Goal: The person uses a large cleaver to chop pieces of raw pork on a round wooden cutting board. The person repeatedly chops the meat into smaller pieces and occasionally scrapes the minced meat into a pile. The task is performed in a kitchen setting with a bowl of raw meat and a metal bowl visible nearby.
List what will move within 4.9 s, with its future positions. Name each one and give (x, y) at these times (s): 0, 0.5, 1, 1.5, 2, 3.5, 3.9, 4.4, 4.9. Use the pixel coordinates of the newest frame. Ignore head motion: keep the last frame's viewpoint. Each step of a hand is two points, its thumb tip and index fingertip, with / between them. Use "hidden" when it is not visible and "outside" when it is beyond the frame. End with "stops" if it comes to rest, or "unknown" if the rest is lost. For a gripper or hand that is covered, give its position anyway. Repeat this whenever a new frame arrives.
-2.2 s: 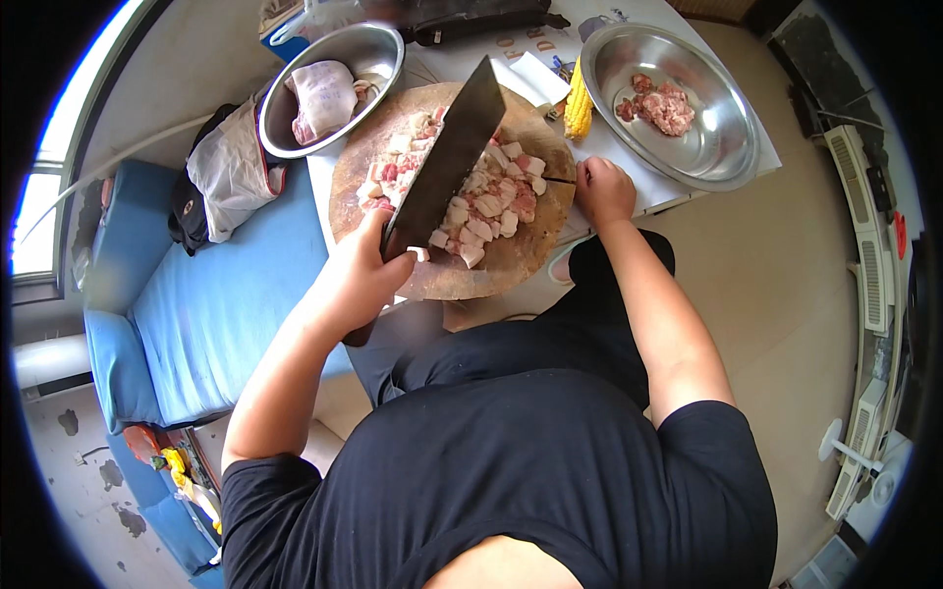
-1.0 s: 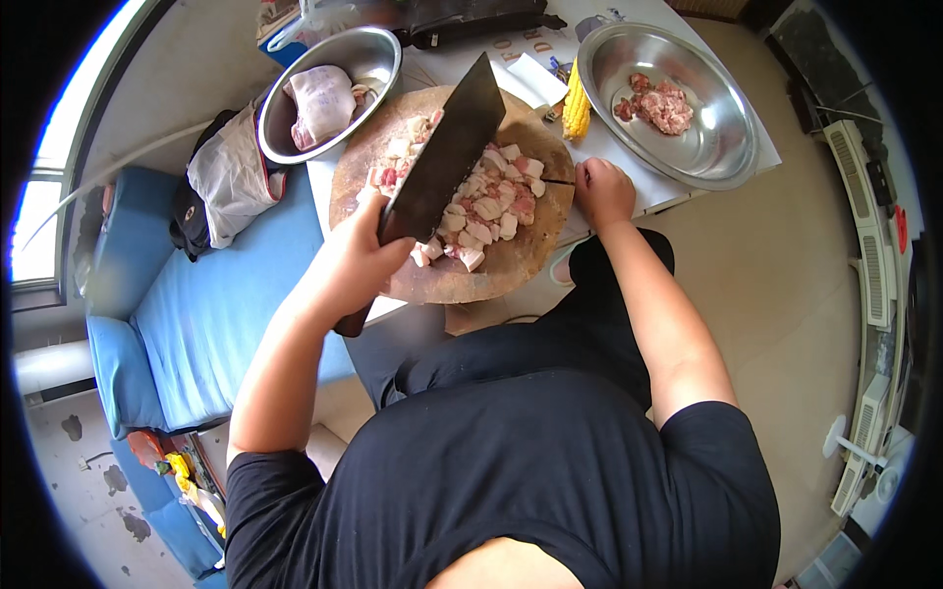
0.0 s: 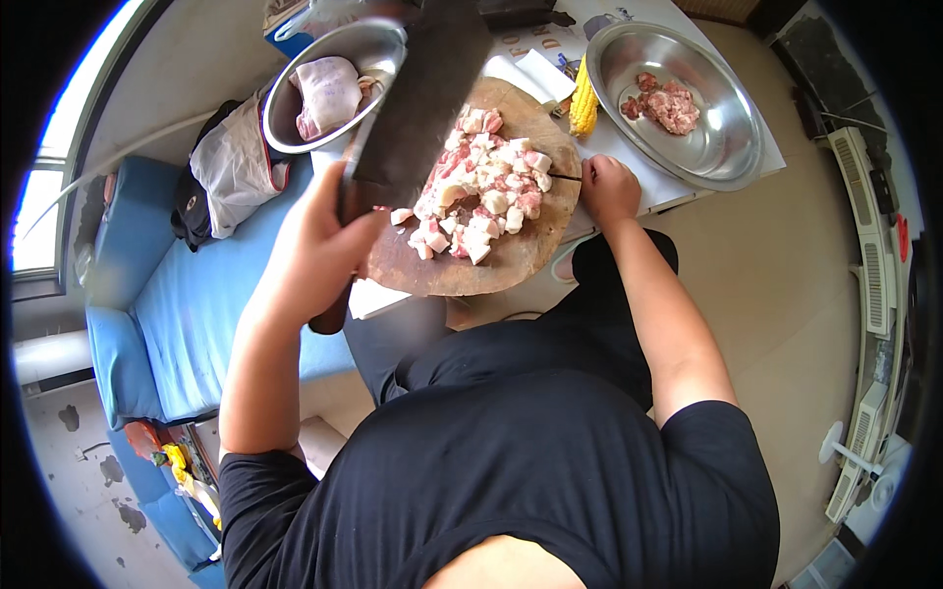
large steel cleaver: (405, 133) (380, 121) (403, 157) (388, 149) (376, 119) (392, 160) (406, 159) (411, 144) (402, 132)
left hand: (384, 219)/(376, 184) (368, 208)/(361, 179) (379, 223)/(364, 196) (366, 215)/(356, 189) (358, 203)/(350, 175) (373, 227)/(360, 205) (383, 226)/(373, 208) (379, 212)/(373, 186) (385, 213)/(373, 193)

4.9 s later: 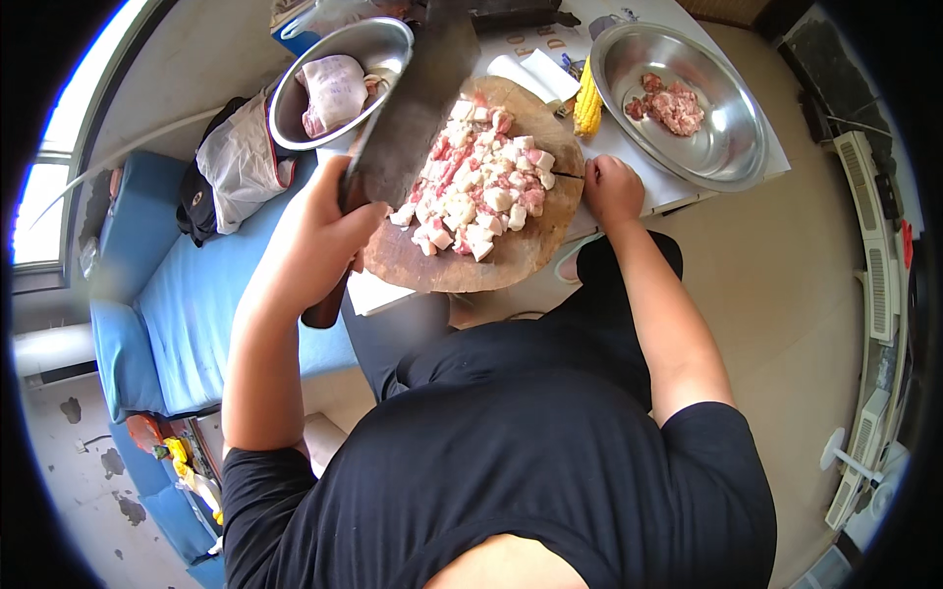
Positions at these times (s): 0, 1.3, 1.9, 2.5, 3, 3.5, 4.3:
large steel cleaver: (405, 130) (415, 142) (429, 155) (380, 128) (382, 138) (491, 135) (615, 205)
left hand: (387, 210)/(376, 190) (397, 234)/(380, 216) (396, 225)/(385, 200) (363, 207)/(353, 184) (372, 233)/(361, 188) (484, 286)/(471, 205) (354, 174)/(342, 168)
right hand: (590, 163)/(598, 173) (588, 163)/(596, 172) (587, 164)/(596, 172) (588, 164)/(597, 174) (604, 158)/(604, 163) (500, 190)/(470, 200) (630, 236)/(643, 240)

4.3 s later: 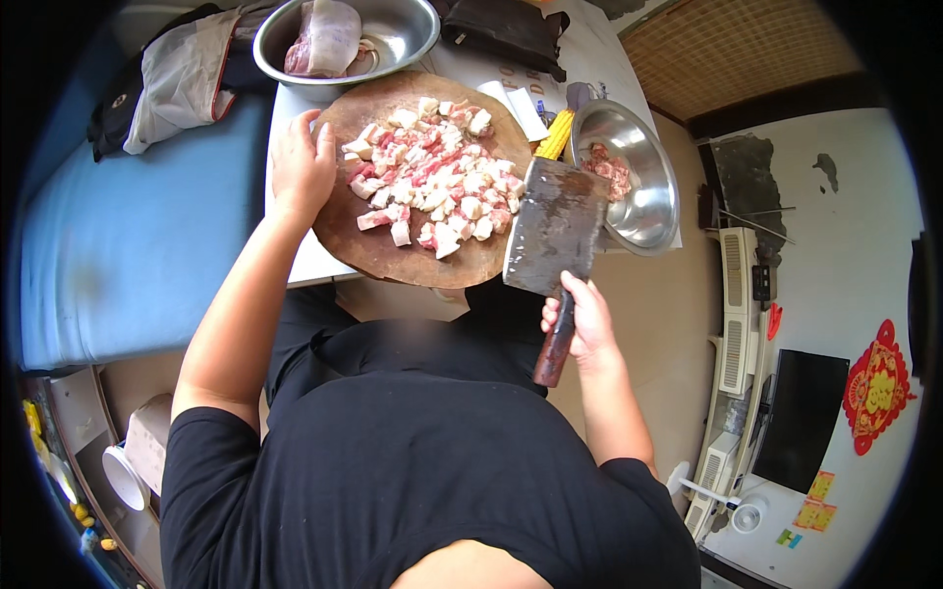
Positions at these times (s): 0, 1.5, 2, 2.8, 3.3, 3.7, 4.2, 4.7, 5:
large steel cleaver: (557, 243) (453, 133) (479, 104) (490, 111) (484, 132) (484, 137) (488, 98) (487, 97) (477, 105)
left hand: (330, 129)/(315, 117) (310, 141)/(310, 138) stops
right hand: (565, 271)/(569, 277) (503, 154)/(518, 159) (516, 144)/(532, 152) (524, 144)/(533, 144) (513, 154)/(532, 154) (527, 162)/(542, 168) (537, 141)/(546, 142) (523, 148)/(539, 160) (528, 148)/(540, 155)

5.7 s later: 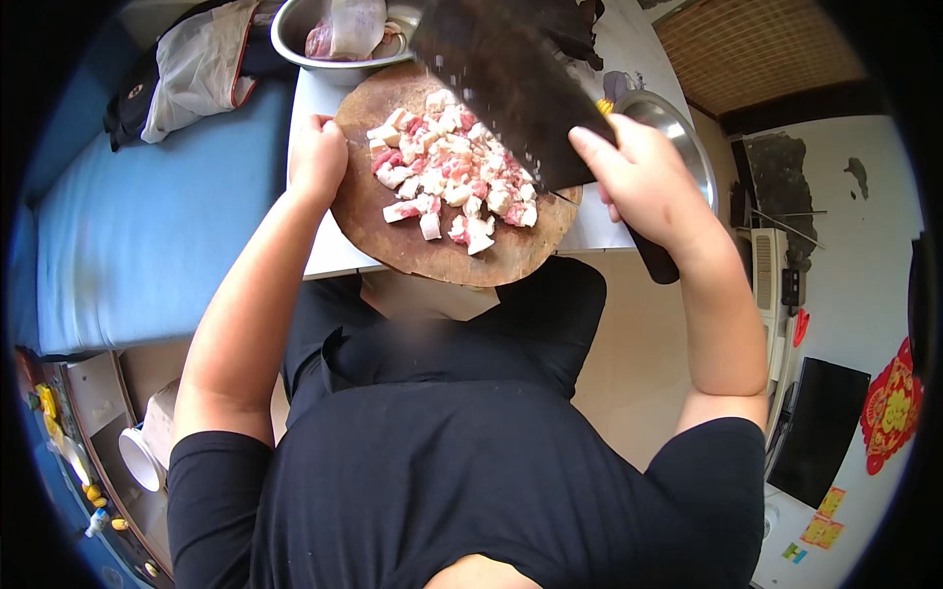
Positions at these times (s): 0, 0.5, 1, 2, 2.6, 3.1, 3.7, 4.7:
large steel cleaver: (519, 100) (496, 132) (509, 126) (495, 124) (524, 86) (509, 132) (515, 131) (627, 157)
pile of diced raw pork: (451, 166) (451, 166) (451, 166) (451, 166) (451, 166) (451, 166) (451, 166) (523, 174)
left hand: (330, 126)/(333, 124) (331, 124)/(331, 122) (333, 124)/(334, 123) (335, 122)/(338, 122) (329, 126)/(330, 125) (339, 121)/(340, 119) (357, 127)/(347, 98) (492, 157)/(503, 112)
right hand: (566, 141)/(574, 145) (554, 162)/(567, 167) (554, 152)/(574, 152) (544, 165)/(559, 167) (568, 139)/(575, 135) (546, 168)/(571, 169) (551, 169)/(565, 179) (644, 209)/(626, 209)

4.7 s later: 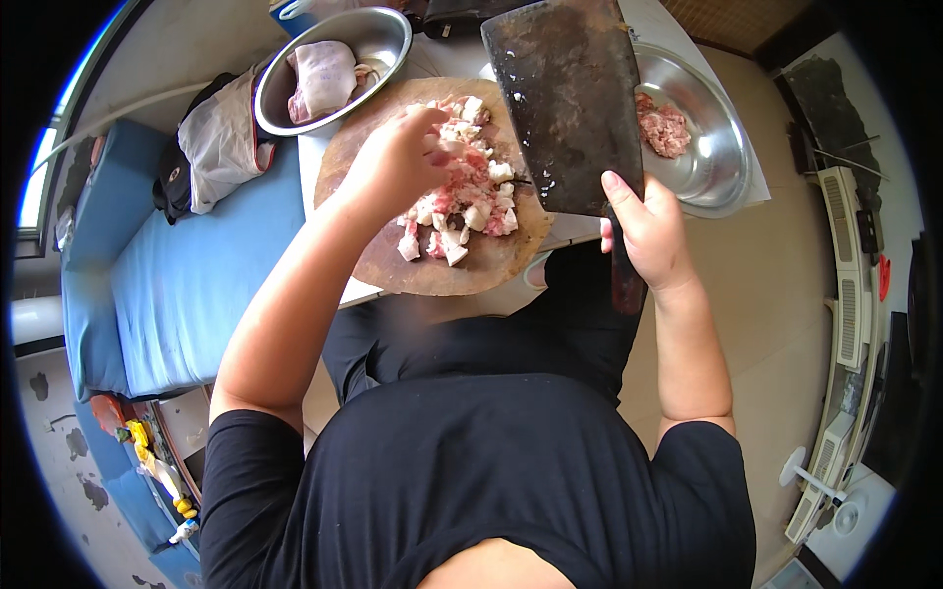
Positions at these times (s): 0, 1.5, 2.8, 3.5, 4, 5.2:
large steel cleaver: (572, 121) (460, 115) (458, 60) (455, 72) (475, 91) (477, 116)
pile of diced raw pork: (458, 180) (414, 191) stops
left hand: (447, 169)/(446, 122) (342, 174)/(335, 169) stops
right hand: (608, 172)/(596, 178) (501, 135)/(522, 123) (491, 78)/(527, 99) (486, 102)/(525, 93) (512, 119)/(542, 123) (509, 135)/(538, 136)

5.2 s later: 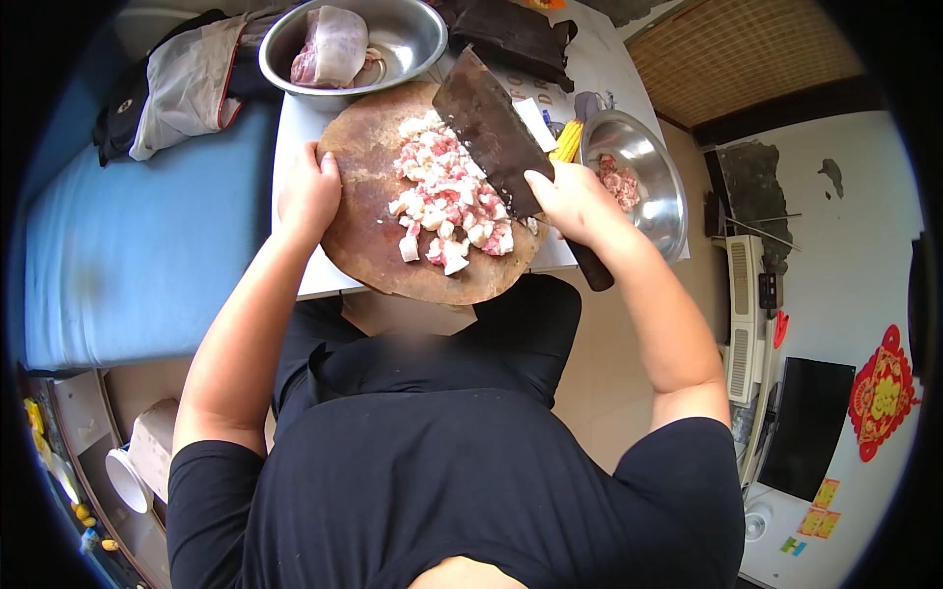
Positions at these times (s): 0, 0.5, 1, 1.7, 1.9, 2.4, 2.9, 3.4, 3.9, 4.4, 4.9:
large steel cleaver: (501, 141) (478, 146) (499, 113) (505, 103) (487, 147) (485, 135) (474, 126) (441, 178) (469, 154) (480, 148) (601, 179)
pile of diced raw pork: (448, 194) (448, 194) (448, 194) (448, 194) (448, 194) (448, 194) (448, 194) (448, 194) (448, 194) (448, 194) (488, 186)
left hand: (329, 152)/(318, 145) (314, 157)/(300, 148) (310, 161)/(300, 152) (313, 156)/(305, 150) (319, 155)/(313, 149) (314, 156)/(311, 151) (308, 157)/(306, 152) (309, 155)/(307, 147) (314, 154)/(311, 150) (314, 156)/(305, 145) (466, 224)/(485, 216)
right hand: (532, 169)/(543, 175) (524, 177)/(542, 184) (545, 151)/(552, 165) (548, 134)/(559, 150) (526, 166)/(540, 174) (528, 167)/(537, 164) (521, 169)/(526, 172) (487, 220)/(501, 217) (516, 184)/(530, 183) (517, 181)/(521, 195) (618, 215)/(601, 221)

